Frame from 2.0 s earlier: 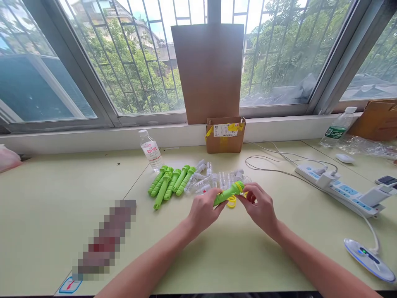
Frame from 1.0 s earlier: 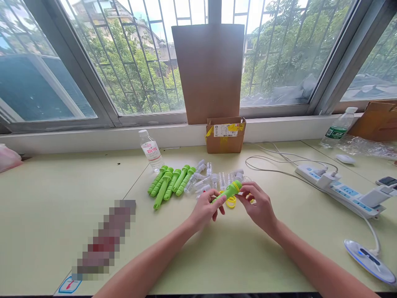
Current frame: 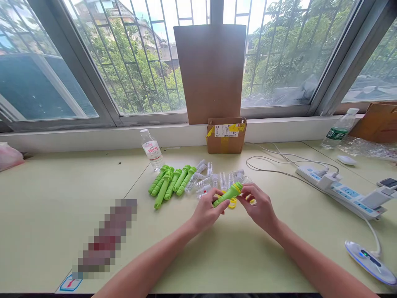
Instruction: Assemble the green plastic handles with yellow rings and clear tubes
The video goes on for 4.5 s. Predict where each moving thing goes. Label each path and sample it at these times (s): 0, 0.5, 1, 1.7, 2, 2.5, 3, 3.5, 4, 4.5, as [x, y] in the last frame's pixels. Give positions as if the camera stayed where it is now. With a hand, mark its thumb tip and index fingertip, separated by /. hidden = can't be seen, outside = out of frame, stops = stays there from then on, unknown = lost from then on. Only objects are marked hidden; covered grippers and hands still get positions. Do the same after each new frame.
left hand: [231, 201]/[226, 199] [231, 203]/[227, 197] [231, 203]/[225, 202] [231, 197]/[228, 203] [231, 199]/[224, 202] [234, 203]/[225, 202] [226, 194]/[221, 208] [229, 197]/[221, 199] [231, 201]/[224, 200] [228, 198]/[225, 209]

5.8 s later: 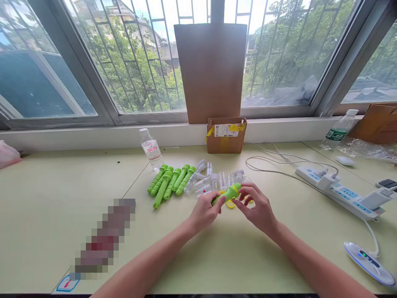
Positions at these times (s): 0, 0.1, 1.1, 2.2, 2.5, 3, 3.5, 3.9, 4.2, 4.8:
green plastic handle with yellow ring: [227, 195] [227, 195] [227, 196] [226, 197] [223, 191] [212, 182] [211, 180] [223, 190] stops
left hand: [226, 197]/[224, 208] [227, 196]/[225, 209] [226, 193]/[227, 206] [226, 193]/[226, 206] [223, 190]/[219, 202] [212, 182]/[213, 194] [210, 183]/[211, 193] [222, 194]/[220, 203] stops
right hand: [236, 199]/[238, 196] [238, 199]/[239, 196] [239, 196]/[239, 196] [237, 198]/[238, 196] [239, 197]/[240, 184] [242, 191]/[240, 181] [242, 189]/[240, 180] [245, 177]/[242, 172] [244, 168]/[240, 165] [246, 169]/[239, 166]

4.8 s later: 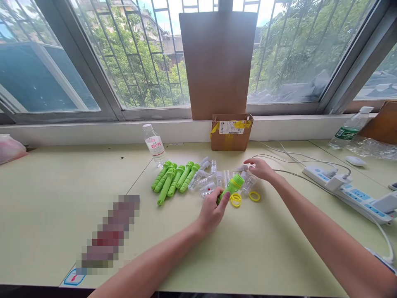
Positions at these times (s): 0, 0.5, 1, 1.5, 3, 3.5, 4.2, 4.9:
green plastic handle with yellow ring: [230, 189] [230, 189] [228, 188] [230, 188] [234, 194] [233, 194] [233, 199] [222, 192]
small whitish plastic insert: [242, 168] [237, 167] [257, 153] [279, 163] [266, 182] [258, 181] [255, 189] [224, 176]
left hand: [230, 194]/[227, 203] [229, 193]/[227, 203] [228, 192]/[226, 202] [229, 193]/[227, 202] [234, 199]/[230, 200] [233, 199]/[229, 200] [235, 205]/[232, 200] [229, 198]/[226, 193]
right hand: [251, 168]/[243, 164] [240, 167]/[237, 166] [258, 148]/[259, 147] [286, 162]/[286, 161] [266, 171]/[259, 178] [250, 178]/[251, 183] [249, 186]/[247, 188] [244, 192]/[244, 178]

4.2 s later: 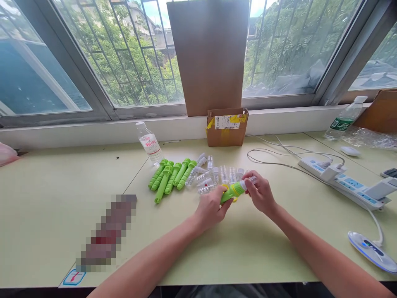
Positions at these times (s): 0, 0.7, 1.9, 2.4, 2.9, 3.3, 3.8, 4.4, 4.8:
green plastic handle with yellow ring: [229, 194] [219, 187] [220, 186] [219, 186] [220, 188] [222, 189] [227, 188] [226, 191] [229, 190]
small whitish plastic insert: [248, 182] [218, 171] [220, 171] [218, 170] [220, 172] [224, 173] [237, 170] hidden hidden
clear ribbed plastic tube: [246, 178] [246, 178] [253, 176] [259, 169] [263, 169] [259, 169] [256, 159] [237, 169] [242, 166]
left hand: [232, 200]/[228, 195] [225, 193]/[222, 188] [226, 193]/[223, 189] [226, 192]/[223, 188] [227, 195]/[223, 188] [228, 196]/[224, 190] [230, 197]/[230, 189] [230, 198]/[227, 174] [233, 199]/[232, 185]
right hand: [245, 180]/[243, 182] [240, 186]/[240, 172] [248, 177]/[248, 171] [253, 166]/[253, 168] [261, 163]/[260, 162] [253, 171]/[255, 161] [262, 149]/[258, 148] [226, 171]/[228, 174] [229, 169]/[232, 172]

